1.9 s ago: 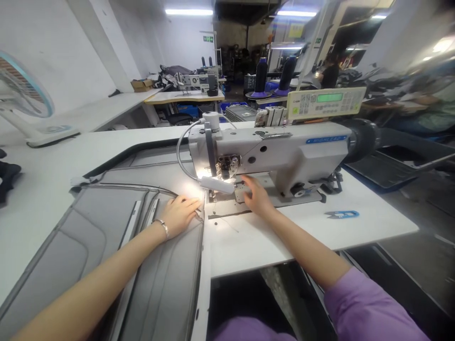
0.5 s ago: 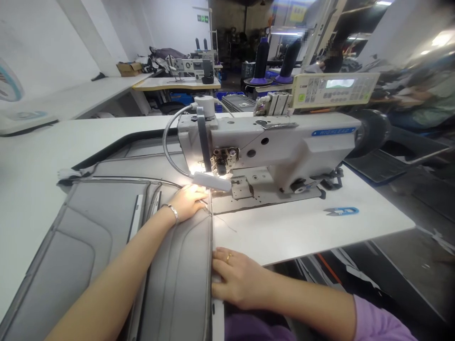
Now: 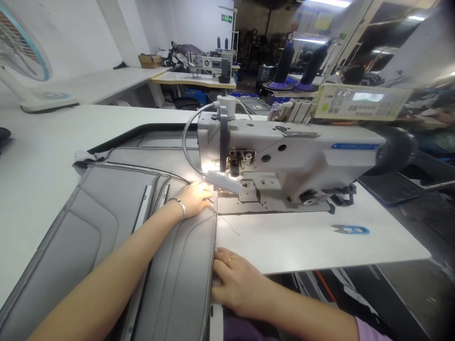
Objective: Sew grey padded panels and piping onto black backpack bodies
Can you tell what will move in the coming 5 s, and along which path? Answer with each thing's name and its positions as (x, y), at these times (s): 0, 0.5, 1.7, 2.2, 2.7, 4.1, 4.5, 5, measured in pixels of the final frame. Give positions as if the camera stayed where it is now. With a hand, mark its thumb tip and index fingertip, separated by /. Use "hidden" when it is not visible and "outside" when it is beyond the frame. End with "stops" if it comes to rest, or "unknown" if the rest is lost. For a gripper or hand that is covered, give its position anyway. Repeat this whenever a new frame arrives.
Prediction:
grey padded panel assembly with black trim: (135, 232) (134, 232) (136, 229) (137, 229) (134, 225) (143, 219) (142, 216) (146, 208)
long white piping strip: (217, 298) (217, 305) (220, 287) (221, 293) (207, 300) (215, 291) (208, 293) (210, 279)
left hand: (210, 202)/(215, 196) (211, 199)/(215, 196) (211, 201)/(215, 200) (212, 199)/(215, 198) (209, 206)/(211, 201) (215, 191)/(215, 190) (211, 206)/(217, 199) (213, 200)/(218, 194)
right hand: (216, 285)/(219, 290) (215, 284)/(214, 288) (234, 237)/(226, 225) (228, 295)/(215, 295) (205, 336)/(196, 333) (221, 289)/(228, 294) (206, 317)/(214, 314) (213, 293)/(220, 293)

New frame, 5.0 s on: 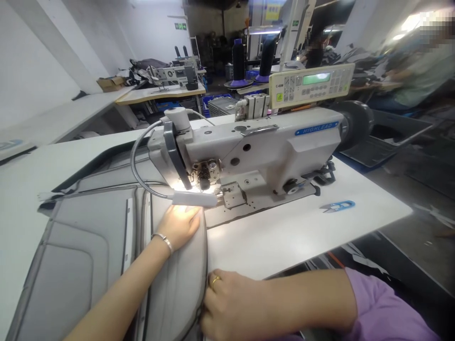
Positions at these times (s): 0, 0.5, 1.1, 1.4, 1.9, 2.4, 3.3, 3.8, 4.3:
grey padded panel assembly with black trim: (127, 244) (122, 250) (125, 233) (132, 223) (126, 227) (128, 214) (141, 204) stops
long white piping strip: (208, 303) (209, 328) (208, 310) (203, 304) (205, 301) (203, 287) (214, 254) stops
left hand: (197, 215)/(202, 207) (197, 235)/(202, 225) (199, 220)/(201, 215) (203, 213)/(196, 220) (195, 248)/(204, 232) (193, 225)/(202, 218) unknown
right hand: (210, 321)/(217, 318) (211, 321)/(215, 315) (205, 289)/(212, 288) (204, 275)/(209, 274) (207, 266)/(211, 270) (205, 259)/(209, 263) (329, 206)/(320, 198) (314, 210)/(308, 204) (244, 195)/(249, 196)

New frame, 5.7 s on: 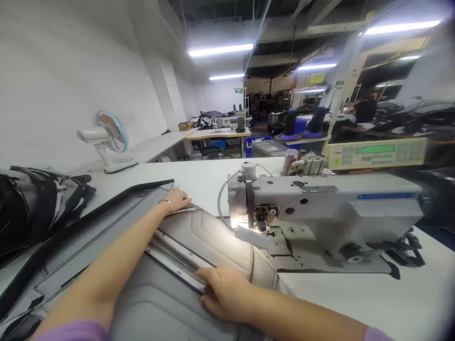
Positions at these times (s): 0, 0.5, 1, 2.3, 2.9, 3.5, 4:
grey padded panel assembly with black trim: (156, 275) (145, 292) (151, 288) (153, 284) (154, 279) (148, 299) (148, 296)
left hand: (191, 202)/(184, 207) (183, 219)/(178, 221) (184, 218)/(183, 217) (161, 201)/(168, 198) (174, 212)/(177, 214) (176, 228)/(174, 229) (175, 219)/(169, 222)
right hand: (204, 307)/(197, 277) (212, 291)/(214, 283) (179, 247)/(186, 246) (184, 208)/(185, 208) (188, 226)/(186, 225) (188, 240)/(186, 240) (188, 239)/(185, 240)

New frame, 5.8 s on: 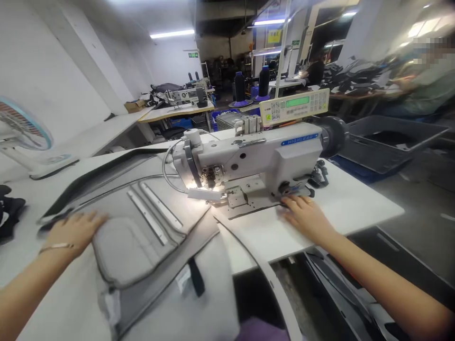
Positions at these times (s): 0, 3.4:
grey padded panel assembly with black trim: (146, 227) (137, 217)
long white piping strip: (267, 270) (201, 279)
blue thread snips: (295, 196) (296, 208)
left hand: (87, 228)/(110, 222) (196, 219)/(206, 215)
right hand: (287, 212)/(287, 204) (212, 240)/(210, 245)

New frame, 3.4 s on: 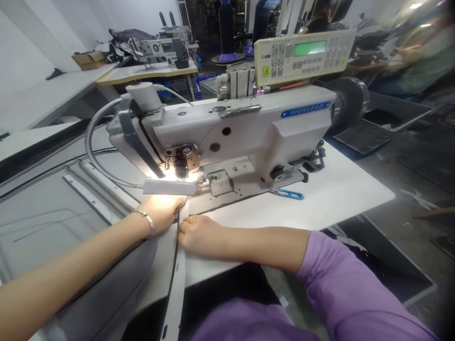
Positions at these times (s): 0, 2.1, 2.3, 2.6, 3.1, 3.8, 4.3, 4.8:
grey padded panel assembly with black trim: (75, 218) (34, 274) (25, 280) (26, 275) (36, 267) (81, 230) (71, 228) (72, 226)
long white piping strip: (179, 275) hidden (196, 311) (195, 307) (184, 303) (188, 273) (187, 263) (188, 264)
left hand: (170, 211)/(184, 204) (96, 317)/(156, 286) (127, 305)/(160, 286) (175, 221)/(184, 216) (175, 229)/(186, 217) (178, 217)/(188, 206) (181, 203)/(179, 207) (178, 222)/(191, 208)

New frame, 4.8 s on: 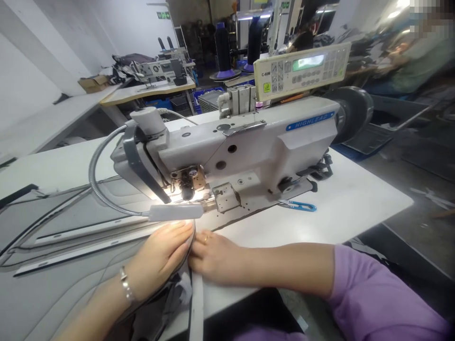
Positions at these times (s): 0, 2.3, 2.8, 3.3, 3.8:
grey padded panel assembly with black trim: (71, 265) hidden (48, 276) (50, 266) (64, 249)
long white piping strip: (197, 294) (198, 302) (195, 324) (194, 314) (190, 291)
right hand: (196, 266)/(194, 264) (201, 282)/(203, 281) (196, 285)/(203, 289) (197, 271)/(202, 278) (197, 260)/(199, 263)

